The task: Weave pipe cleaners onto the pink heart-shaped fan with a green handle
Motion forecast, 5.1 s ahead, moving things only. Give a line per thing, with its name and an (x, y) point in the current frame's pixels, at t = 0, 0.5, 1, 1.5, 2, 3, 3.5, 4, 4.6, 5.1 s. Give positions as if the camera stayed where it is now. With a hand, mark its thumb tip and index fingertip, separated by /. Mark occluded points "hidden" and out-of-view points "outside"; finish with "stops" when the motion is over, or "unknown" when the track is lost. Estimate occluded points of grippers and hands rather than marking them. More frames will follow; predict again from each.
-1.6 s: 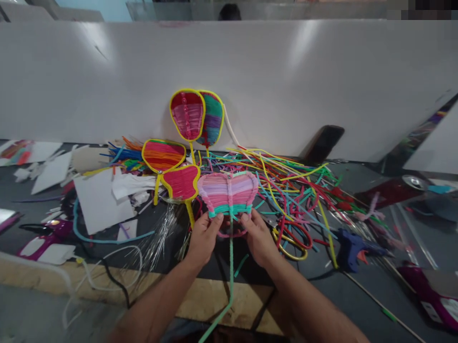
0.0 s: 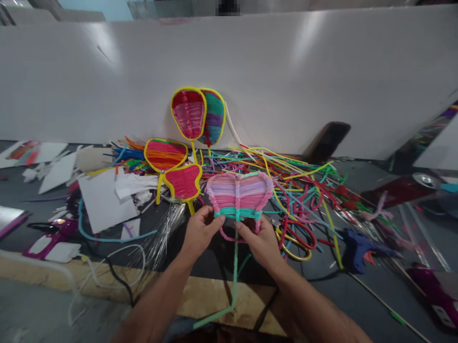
left hand: (225, 216)/(223, 215) (224, 215)/(224, 212) (221, 215)/(218, 209) (220, 207)/(217, 206) (217, 199)/(218, 196) (235, 216)/(235, 208) (233, 215)/(231, 204) (230, 211)/(226, 203) (235, 217)/(230, 204) (233, 216)/(229, 204)
right hand: (236, 223)/(239, 218) (237, 222)/(238, 216) (237, 222)/(237, 220) (236, 223)/(237, 226) (235, 223)/(235, 227) (239, 219)/(237, 220) (236, 223)/(236, 215) (265, 205)/(261, 203) (246, 218)/(242, 217) (240, 224)/(238, 217)

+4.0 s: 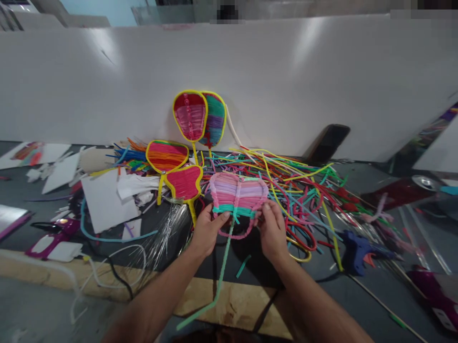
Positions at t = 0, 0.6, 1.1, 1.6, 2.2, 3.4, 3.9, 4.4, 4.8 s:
pink heart-shaped fan with green handle: (237, 199) (242, 198) (244, 200) (249, 200) (247, 200) (243, 200) (244, 198) (245, 199) (233, 194)
left hand: (231, 212)/(227, 204) (236, 218)/(230, 205) (234, 217)/(230, 205) (238, 222)/(240, 215) (231, 215)/(235, 210) (230, 213)/(227, 210) (231, 215)/(229, 216) (239, 218)/(229, 207) (230, 211)/(219, 202)
right hand: (266, 206)/(261, 204) (246, 219)/(242, 218) (240, 225)/(239, 218) (244, 222)/(242, 222) (245, 221)/(240, 219) (240, 225)/(237, 218) (246, 221)/(243, 219) (247, 219)/(243, 218) (260, 209)/(261, 200)

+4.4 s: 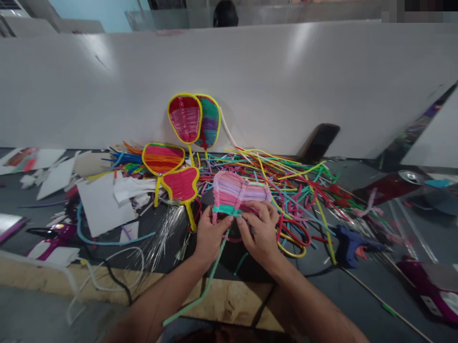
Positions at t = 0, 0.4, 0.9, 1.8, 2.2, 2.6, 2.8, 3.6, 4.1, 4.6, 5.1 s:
pink heart-shaped fan with green handle: (240, 198) (228, 194) (232, 198) (231, 199) (230, 200) (229, 199) (227, 199) (233, 200) (235, 200) (236, 200) (231, 199)
left hand: (235, 216)/(225, 206) (225, 210)/(215, 202) (231, 215)/(223, 204) (233, 219)/(228, 209) (232, 218)/(226, 207) (230, 217)/(223, 209) (229, 215)/(223, 209) (233, 219)/(227, 209) (234, 221)/(231, 212) (233, 217)/(234, 215) (229, 214)/(229, 211)
right hand: (243, 218)/(239, 216) (254, 207)/(256, 199) (239, 218)/(238, 225) (241, 219)/(237, 216) (239, 221)/(237, 221) (236, 223)/(234, 220) (234, 226)/(230, 222) (238, 221)/(237, 217) (243, 219)/(242, 218) (244, 218)/(242, 217) (242, 222)/(239, 220)

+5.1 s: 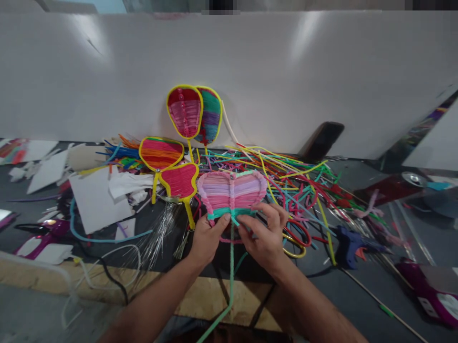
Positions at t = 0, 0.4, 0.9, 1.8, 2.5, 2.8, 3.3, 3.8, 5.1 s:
pink heart-shaped fan with green handle: (232, 197) (232, 197) (230, 196) (239, 195) (238, 194) (242, 198) (238, 202) (235, 203) (233, 204)
left hand: (229, 214)/(230, 210) (235, 221)/(232, 210) (230, 216)/(228, 210) (235, 219)/(234, 217) (231, 217)/(228, 215) (237, 220)/(233, 220) (231, 216)/(234, 211) (235, 225)/(233, 217) (234, 220)/(230, 214)
right hand: (243, 222)/(240, 220) (242, 222)/(239, 222) (235, 229)/(230, 225) (241, 223)/(240, 215) (238, 219)/(238, 214) (240, 217)/(239, 221) (240, 220)/(240, 223) (240, 221)/(238, 221) (234, 223)/(232, 220)

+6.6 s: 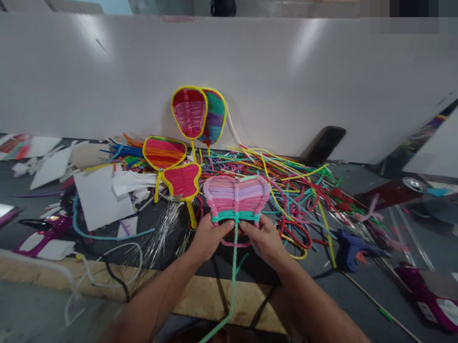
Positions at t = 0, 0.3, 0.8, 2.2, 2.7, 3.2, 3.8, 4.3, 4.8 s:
pink heart-shaped fan with green handle: (236, 201) (237, 202) (236, 202) (234, 194) (242, 196) (240, 197) (238, 200) (232, 197) (227, 197)
left hand: (237, 222)/(237, 212) (238, 222)/(236, 217) (238, 222)/(236, 211) (229, 211)/(230, 212) (233, 218)/(234, 214) (237, 218)/(233, 216) (240, 222)/(234, 218) (236, 218)/(230, 214) (232, 215)/(232, 208)
right hand: (241, 223)/(242, 221) (240, 221)/(239, 226) (240, 220)/(240, 225) (259, 219)/(255, 207) (247, 212)/(247, 210) (246, 213)/(244, 208) (243, 216)/(241, 209) (249, 212)/(249, 203) (241, 222)/(236, 221)

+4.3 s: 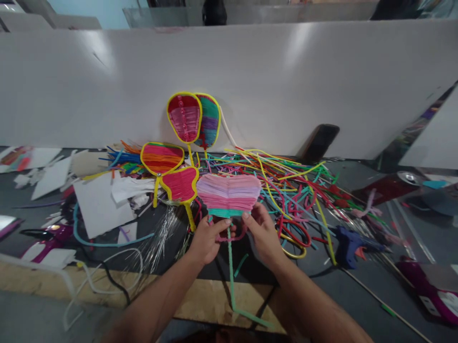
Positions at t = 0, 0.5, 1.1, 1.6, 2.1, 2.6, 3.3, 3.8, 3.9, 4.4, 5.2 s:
pink heart-shaped fan with green handle: (229, 199) (224, 199) (221, 198) (219, 199) (216, 196) (220, 197) (213, 193) (222, 223) (222, 225) stops
teal pipe cleaner: hidden hidden hidden hidden hidden hidden hidden (259, 206) (259, 207) (303, 175) hidden
left hand: (233, 220)/(228, 216) (229, 217)/(229, 210) (225, 211)/(227, 207) (226, 213)/(225, 209) (225, 210)/(225, 208) (225, 209)/(226, 212) (216, 204)/(216, 209) (217, 230)/(215, 229) (210, 233)/(208, 225) (205, 251)/(211, 246) (211, 252)/(212, 245)
right hand: (246, 213)/(246, 204) (238, 223)/(234, 222) (239, 222)/(235, 220) (230, 228)/(230, 219) (239, 223)/(236, 214) (248, 207)/(245, 215) (262, 202)/(257, 199) (272, 211)/(268, 214) (273, 208)/(269, 212) (303, 182)/(300, 183) (243, 246)/(239, 244)

